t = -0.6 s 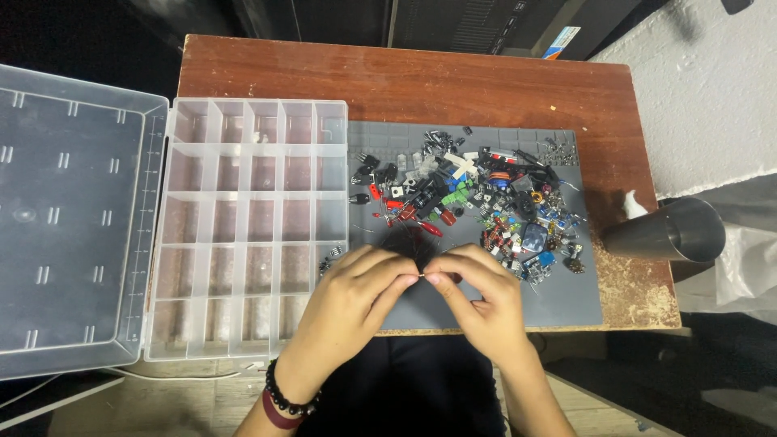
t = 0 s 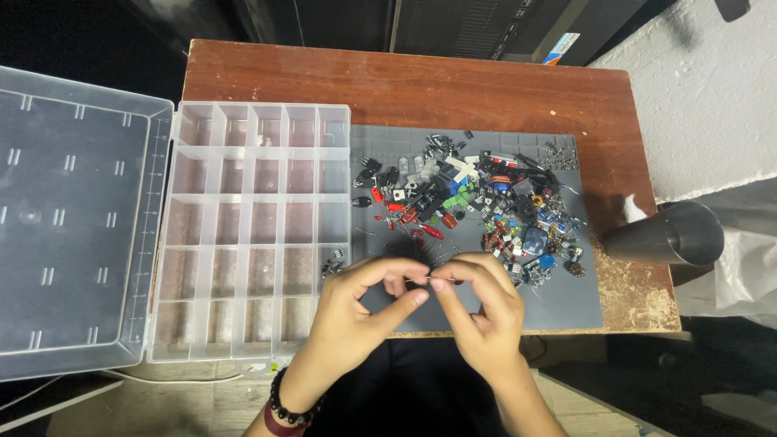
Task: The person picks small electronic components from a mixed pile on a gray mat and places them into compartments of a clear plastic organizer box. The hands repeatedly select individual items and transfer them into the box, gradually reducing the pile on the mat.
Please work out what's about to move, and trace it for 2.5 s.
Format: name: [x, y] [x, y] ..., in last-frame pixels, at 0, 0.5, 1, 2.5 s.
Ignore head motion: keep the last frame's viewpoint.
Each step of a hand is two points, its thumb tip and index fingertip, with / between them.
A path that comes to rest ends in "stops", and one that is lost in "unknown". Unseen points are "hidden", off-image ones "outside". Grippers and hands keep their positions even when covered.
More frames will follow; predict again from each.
small dark electronic component with wire leads: [432, 278] [446, 280] [422, 283] [420, 296]
left hand: [425, 295]/[425, 276] [417, 288]/[424, 278] [413, 282]/[421, 283] [410, 293]/[417, 294]
right hand: [437, 280]/[435, 276] [434, 281]/[431, 282] [428, 285]/[428, 288] [423, 298]/[426, 292]

